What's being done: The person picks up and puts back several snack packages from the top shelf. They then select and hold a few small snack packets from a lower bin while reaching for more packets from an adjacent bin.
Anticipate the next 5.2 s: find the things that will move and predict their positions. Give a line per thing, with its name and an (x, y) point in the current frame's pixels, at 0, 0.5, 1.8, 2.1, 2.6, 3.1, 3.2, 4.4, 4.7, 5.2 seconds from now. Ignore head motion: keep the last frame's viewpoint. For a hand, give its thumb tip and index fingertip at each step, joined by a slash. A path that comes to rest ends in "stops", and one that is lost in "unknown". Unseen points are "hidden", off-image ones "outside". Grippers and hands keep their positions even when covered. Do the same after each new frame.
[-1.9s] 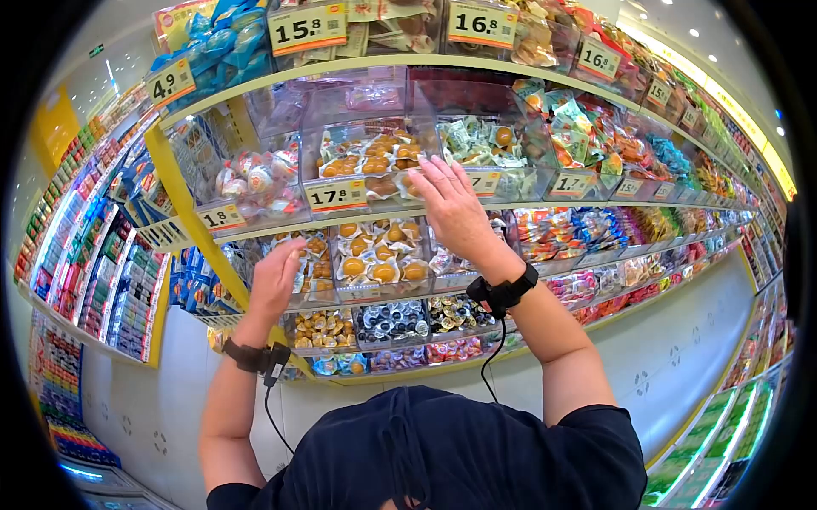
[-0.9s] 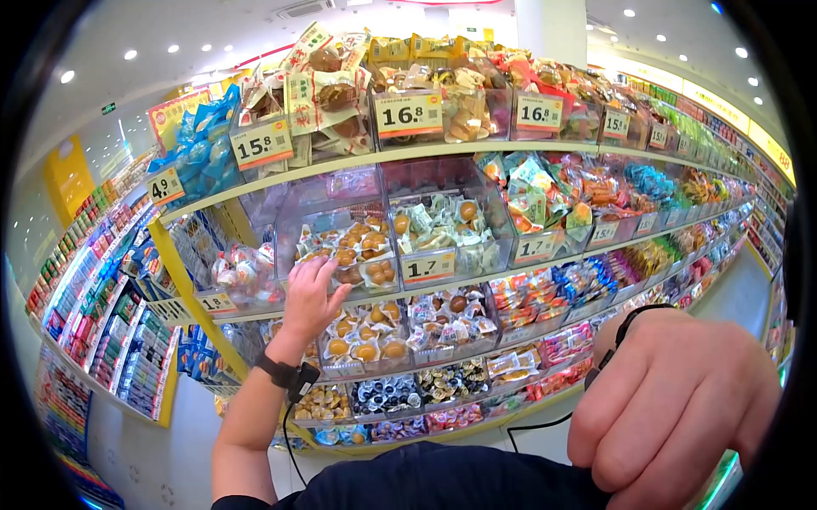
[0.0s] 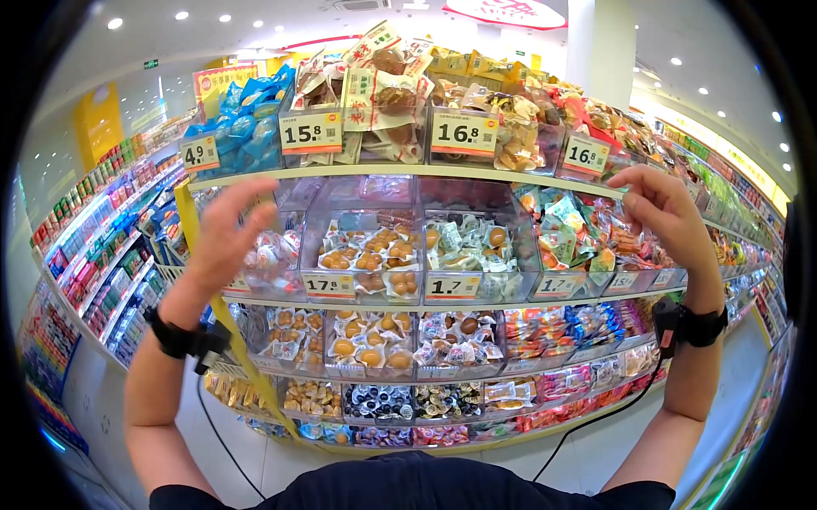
white snack package with brown meat: (384, 56) (384, 56) (363, 18) (351, 8) (328, 21) (321, 25) (322, 25) (324, 56) stops
white snack package with red and green label: (387, 99) (387, 99) (387, 99) (387, 99) (387, 99) (387, 99) (387, 99) (387, 99) (387, 99) (396, 59)
left hand: (267, 208)/(271, 186) (226, 41)/(231, 37) (342, 29)/(339, 33) (333, 20)/(332, 25) (309, 33)/(310, 39) (305, 35)/(306, 39) (304, 35)/(305, 40) (321, 37)/(327, 36) (315, 28)/(312, 31) (315, 68)/(306, 36)
right hand: (626, 196)/(612, 190) (615, 116)/(609, 118) (433, 60)/(436, 57) (397, 56)/(401, 44) (367, 68)/(376, 45) (369, 75)/(360, 52) (372, 74)/(369, 51) (385, 47)/(395, 52) (386, 57)/(395, 59) (398, 38)/(404, 49)

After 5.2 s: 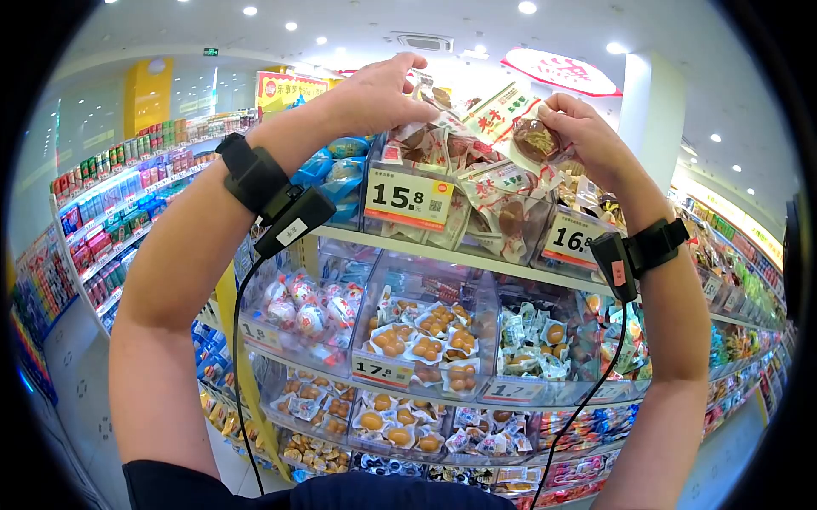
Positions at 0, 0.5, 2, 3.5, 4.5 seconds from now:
white snack package with red and green label: (521, 129) (521, 123) (516, 139) (504, 147) (504, 191)
white snack package with brown meat: (415, 127) (401, 84) (415, 132) (395, 99) (380, 76)
left hand: (432, 113)/(422, 67) (404, 65)/(408, 40) (386, 141)/(409, 110) (364, 108)/(382, 75) (382, 105)/(374, 74)
right hand: (539, 108)/(538, 122) (547, 105)/(541, 114) (541, 123)/(542, 134) (518, 156)/(529, 141) (492, 157)/(477, 158)

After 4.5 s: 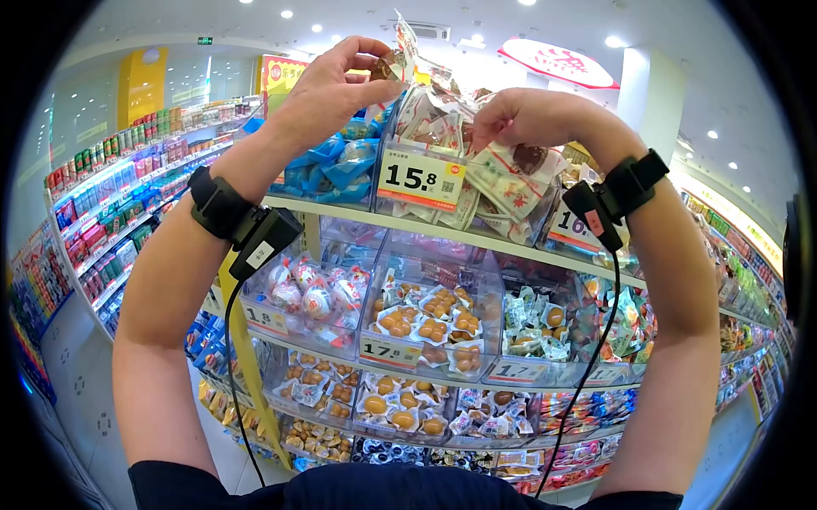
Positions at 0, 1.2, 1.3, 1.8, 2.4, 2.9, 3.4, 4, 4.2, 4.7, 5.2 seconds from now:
white snack package with brown meat: (397, 60) (429, 80) (426, 75) (437, 99) (429, 115) (431, 113) (429, 111) (429, 108) (431, 110) hidden hidden
white snack package with brown meat: hidden hidden hidden hidden hidden (477, 111) (485, 91) (528, 71) (527, 60) (466, 66) (517, 48)
left hand: (403, 87)/(392, 58) (415, 58)/(418, 38) (411, 55)/(418, 37) (390, 103)/(395, 70) (432, 135)/(425, 92) (434, 136)/(437, 92) (441, 138)/(438, 90) (444, 136)/(435, 88) (451, 93)/(432, 48) (459, 47)/(463, 36) (467, 79)/(461, 37)
right hand: (502, 142)/(488, 143) (455, 83)/(454, 62) (432, 84)/(439, 59) (426, 96)/(459, 80) (432, 99)/(446, 97) (482, 114)/(481, 111) (512, 69)/(509, 73) (552, 53)/(542, 50) (554, 44)/(548, 41) (494, 89)/(501, 71) (531, 24)/(535, 15)

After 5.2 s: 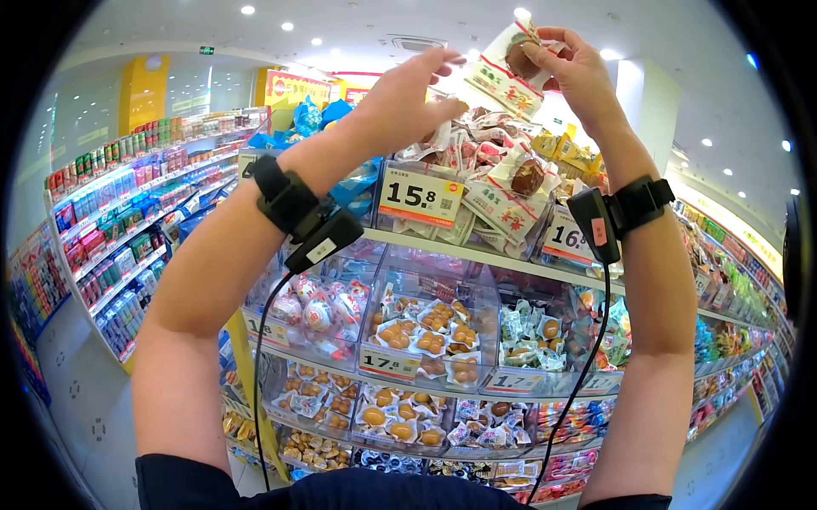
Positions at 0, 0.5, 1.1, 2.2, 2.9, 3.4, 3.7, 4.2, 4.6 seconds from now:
white snack package with brown meat: (513, 69) (479, 114) (465, 124) (477, 124) stops
small gold packets with dark snack: hidden hidden hidden hidden hidden hidden hidden (597, 200) (624, 189)
left hand: (466, 101)/(460, 60) (453, 151)/(452, 105) (445, 149)/(436, 122) (439, 146)/(437, 126) (553, 239)/(561, 231) (600, 233)/(605, 211) (595, 243)/(596, 220) (600, 239)/(600, 217) (615, 218)/(602, 200)
right hand: (527, 46)/(531, 36) (482, 99)/(477, 91) (470, 117)/(470, 121) (612, 275)/(615, 260) (608, 368)/(607, 366) (668, 388)/(666, 386) (701, 294)/(695, 294) (614, 208)/(604, 193) (626, 181)/(613, 184)

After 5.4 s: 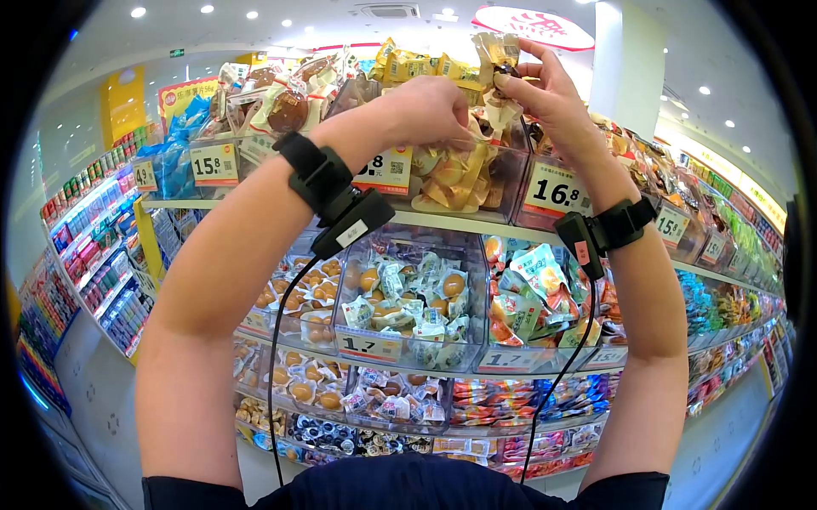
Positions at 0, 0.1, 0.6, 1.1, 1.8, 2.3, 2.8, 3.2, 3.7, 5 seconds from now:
small gold packets with dark snack: (498, 61) (501, 62) (510, 64) (517, 63) (515, 62) (488, 77) (514, 62) (463, 96) (457, 150) hidden
small gold packets with green snack: (457, 175) (457, 175) (460, 172) (456, 173) (452, 131) (455, 135) (452, 112) (399, 67) (398, 66) (377, 59)
left hand: (471, 151)/(456, 129) (467, 152)/(452, 136) (464, 163)/(472, 117) (458, 161)/(470, 131) (451, 111)/(448, 100) (456, 124)/(448, 117) (452, 95)/(440, 93) (390, 47)/(379, 50) (390, 44)/(382, 49) (373, 34)/(377, 34)
right hand: (500, 79)/(515, 46) (499, 81)/(518, 49) (507, 71)/(520, 64) (513, 66)/(524, 62) (514, 66)/(524, 59) (483, 96)/(505, 70) (512, 67)/(527, 56) (481, 118)/(476, 67) (470, 134)/(466, 121) (470, 73)/(461, 72)

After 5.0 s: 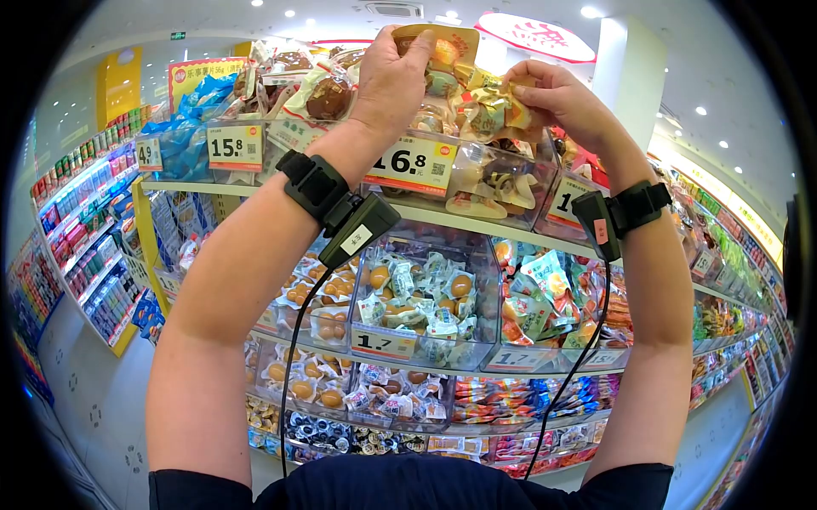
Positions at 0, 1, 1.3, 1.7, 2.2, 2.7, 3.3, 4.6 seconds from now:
small gold packets with green snack: (438, 61) (442, 64) (441, 63) (441, 63) (453, 72) (464, 59) (453, 89) hidden
small gold snack packet: (498, 110) (495, 132) (490, 110) (477, 145) stops
left hand: (431, 35)/(430, 36) (434, 37)/(432, 40) (432, 37)/(432, 43) (429, 35)/(429, 41) (450, 42)/(445, 49) (432, 21)/(433, 18) (445, 96)/(437, 82) (450, 106)/(443, 91)
right hand: (515, 88)/(504, 85) (511, 134)/(510, 126) (512, 98)/(509, 97) (463, 106)/(470, 110) (464, 59)/(459, 55) (474, 49)/(475, 39) (449, 74)/(447, 69) (524, 101)/(531, 95)

